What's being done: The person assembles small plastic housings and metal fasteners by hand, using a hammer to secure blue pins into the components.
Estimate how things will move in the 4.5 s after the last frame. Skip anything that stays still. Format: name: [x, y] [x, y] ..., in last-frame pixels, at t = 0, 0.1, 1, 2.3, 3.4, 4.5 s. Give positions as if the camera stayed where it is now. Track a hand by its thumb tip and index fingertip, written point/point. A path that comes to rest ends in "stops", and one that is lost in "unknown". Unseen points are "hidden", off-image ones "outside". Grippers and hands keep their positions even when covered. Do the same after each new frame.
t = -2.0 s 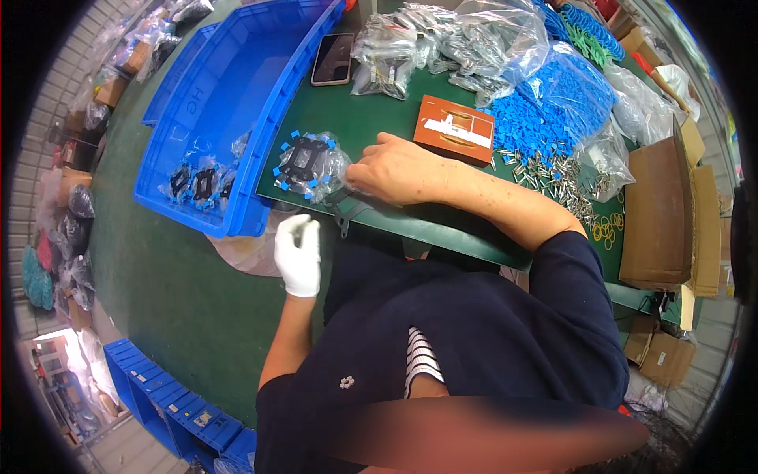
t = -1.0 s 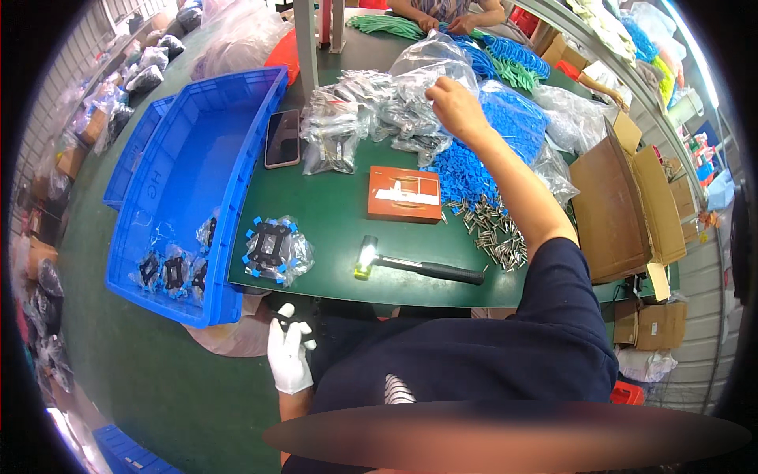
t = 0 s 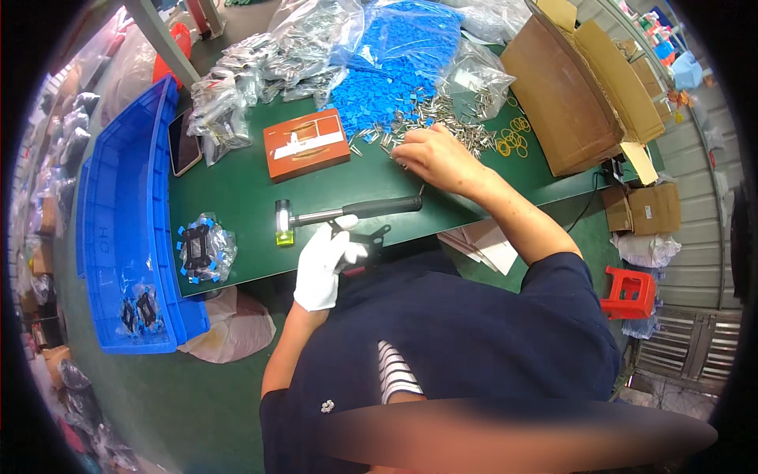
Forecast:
black metal bracket: [361, 242] [362, 240] [358, 242] [355, 254] [366, 283] [359, 278]
silver screw: hidden hidden hidden [336, 237] [354, 267] [341, 256]
left hand: [339, 235]/[348, 221] [341, 235]/[350, 221] [340, 236]/[349, 223] [347, 238]/[345, 231] [357, 277]/[367, 281] [346, 266]/[349, 270]
right hand: [400, 163]/[394, 157] [382, 160]/[378, 155] [382, 171]/[377, 163] [349, 241]/[342, 232] [365, 261]/[353, 256] [393, 127]/[390, 121]

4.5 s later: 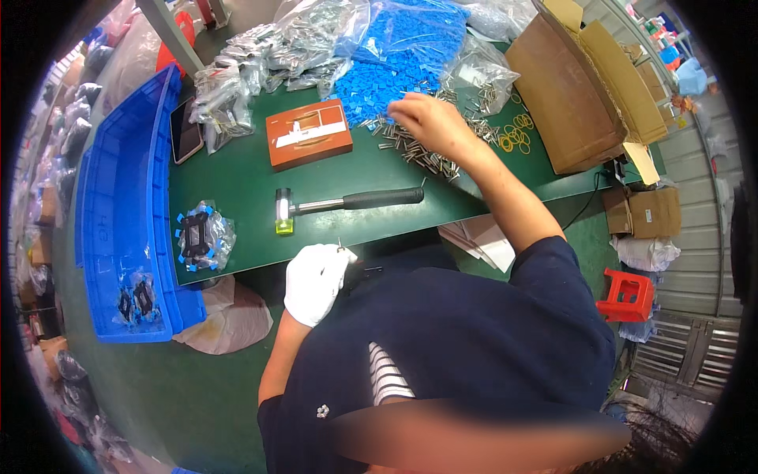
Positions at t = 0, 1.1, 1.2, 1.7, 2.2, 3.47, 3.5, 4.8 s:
black metal bracket: [358, 268] [357, 266] [357, 266] [356, 266] [357, 266] [374, 283] [374, 284] [354, 288]
silver screw: [340, 245] [339, 244] [340, 245] [339, 243] [341, 244] [365, 266] [365, 267] hidden
blue plastic clip: hidden hidden hidden hidden [358, 126] [366, 259] [367, 260] hidden
left hand: [344, 255]/[348, 259] [341, 252]/[350, 261] [340, 252]/[350, 261] [343, 252]/[350, 260] [343, 254]/[350, 261] [370, 279]/[362, 284] [370, 279]/[362, 284] [335, 276]/[344, 273]
right hand: [395, 117]/[392, 112] [371, 115]/[367, 112] [368, 117]/[366, 113] [371, 123]/[369, 119] [371, 126]/[365, 124] [380, 261]/[379, 256] [380, 262]/[379, 256] [386, 173]/[383, 165]

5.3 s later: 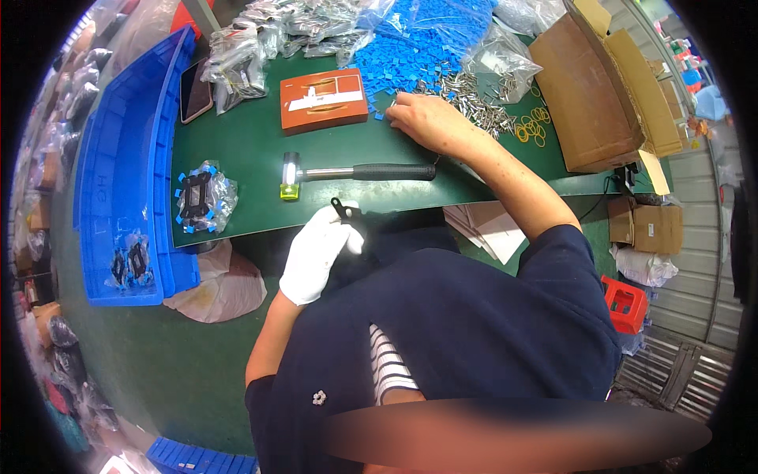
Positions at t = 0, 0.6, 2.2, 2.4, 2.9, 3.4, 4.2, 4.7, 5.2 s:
black metal bracket: [360, 228] [367, 224] [377, 227] [367, 230] [369, 253] [371, 255] [370, 257] [372, 260] [377, 262]
silver screw: hidden [391, 110] [353, 202] [351, 204] [356, 235] [358, 238] [361, 235] [364, 236] [365, 244]
left hand: [345, 228]/[353, 211] [348, 216]/[355, 201] [356, 217]/[363, 221] [351, 225]/[358, 220] [357, 245]/[366, 250] [358, 246]/[368, 251] [358, 244]/[367, 254] [363, 246]/[369, 257] [367, 248]/[364, 264]
right hand: [396, 126]/[397, 120] [405, 129]/[397, 123] [373, 201]/[357, 193] [373, 207]/[356, 197] [369, 232]/[356, 224] [374, 233]/[358, 226] [380, 123]/[383, 113] [381, 151]/[378, 144] [375, 246]/[378, 238]

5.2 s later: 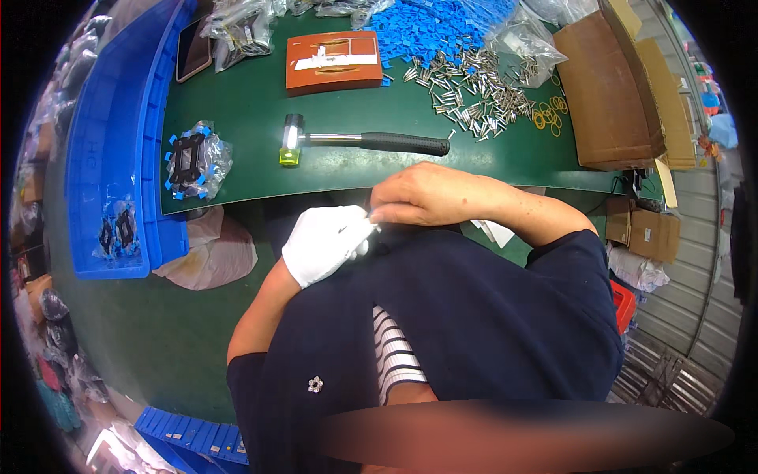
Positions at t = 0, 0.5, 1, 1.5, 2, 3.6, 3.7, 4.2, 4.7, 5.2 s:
black metal bracket: [379, 237] [384, 238] [387, 238] [388, 244] [361, 241] [372, 173] [371, 173] [370, 175] [376, 215] [372, 224]
silver screw: hidden hidden hidden hidden hidden [398, 156] [393, 158] [386, 154] [368, 187] [367, 199]
blue plastic clip: [372, 213] [379, 214] [384, 219] [368, 227] [354, 235] hidden hidden hidden [351, 250] [345, 257]
left hand: [370, 222]/[365, 239] [379, 228]/[366, 243] [383, 230]/[367, 243] [388, 236]/[367, 251] [354, 225]/[363, 237] [381, 172]/[378, 152] [379, 171]/[378, 149] [376, 173]/[372, 159] [362, 202]/[370, 199] [364, 209]/[367, 208]
right hand: [379, 220]/[382, 212] [389, 215]/[397, 209] [395, 218]/[408, 211] [395, 232]/[404, 221] [381, 223]/[384, 218] [411, 162]/[392, 149] [401, 160]/[387, 149] [390, 161]/[380, 138] [385, 179]/[371, 169] [378, 195]/[368, 184]

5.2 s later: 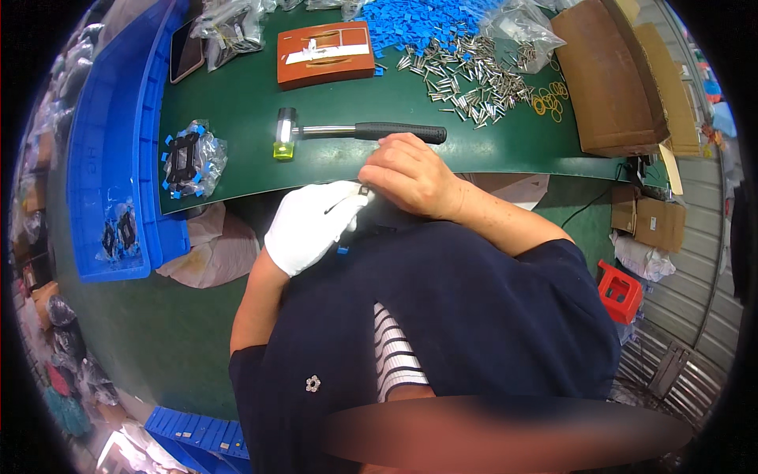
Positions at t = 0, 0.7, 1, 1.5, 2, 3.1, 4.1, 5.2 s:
black metal bracket: [370, 216] [366, 232] [363, 223] [364, 225] [366, 229] [367, 228] [364, 228] [354, 195]
silver screw: [364, 190] [359, 206] [356, 186] [362, 195] [368, 201] [368, 206] hidden [380, 179]
silver screw: hidden hidden hidden hidden hidden [379, 67] [379, 67] [387, 80]
blue plastic clip: [342, 250] [339, 251] [338, 251] hidden hidden hidden hidden [367, 230]
blue plastic clip: [379, 72] [379, 72] [379, 72] [382, 81] [378, 76] [371, 199] [370, 212] [385, 177]
left hand: [360, 200]/[364, 199] [355, 216]/[359, 228] [356, 198]/[354, 205] [358, 207]/[359, 218] [363, 212]/[363, 226] [367, 219]/[360, 225] [367, 222]/[359, 229] [337, 181]/[349, 164]
right hand: [375, 186]/[363, 175] [369, 202]/[365, 195] [397, 77]/[393, 69] [386, 85]/[381, 74] [386, 89]/[386, 79] [379, 205]/[382, 200] [374, 216]/[400, 220] [396, 87]/[398, 80]

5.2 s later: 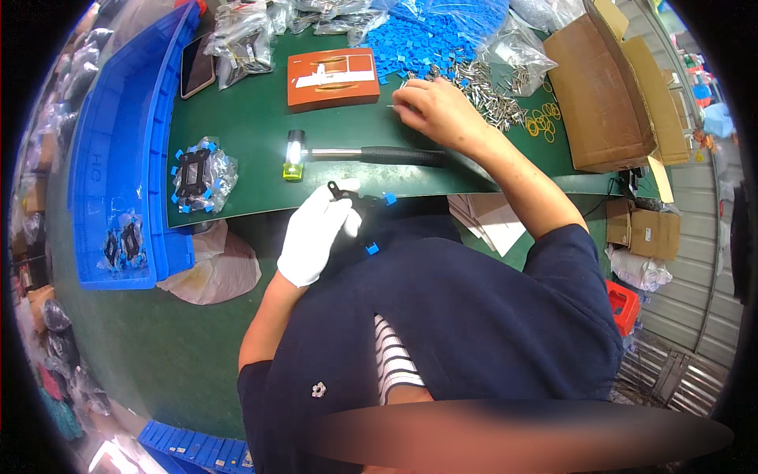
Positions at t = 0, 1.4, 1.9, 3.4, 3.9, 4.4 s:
black metal bracket: [359, 216] [372, 241] [371, 239] [371, 244] [371, 245] [378, 247]
silver screw: [384, 200] [391, 240] [388, 238] [389, 240] [389, 240] [393, 246]
silver screw: [391, 107] [356, 217] [359, 213] [362, 211] [362, 213] [370, 217]
blue plastic clip: [372, 249] [350, 267] [348, 265] [348, 266] [349, 266] hidden
blue plastic clip: [390, 199] [394, 248] [390, 246] [391, 248] [392, 249] hidden
blue plastic clip: hidden hidden hidden [389, 106] [392, 108] [376, 197]
left hand: [343, 202]/[355, 186] [355, 225]/[367, 225] [357, 224]/[363, 226] [358, 224]/[366, 230] [361, 228]/[365, 232] [371, 233]/[364, 245]
right hand: [399, 112]/[400, 106] [372, 206]/[354, 200] [371, 205]/[357, 200] [416, 112]/[408, 108] [397, 115]/[397, 105] [387, 199]/[389, 188]

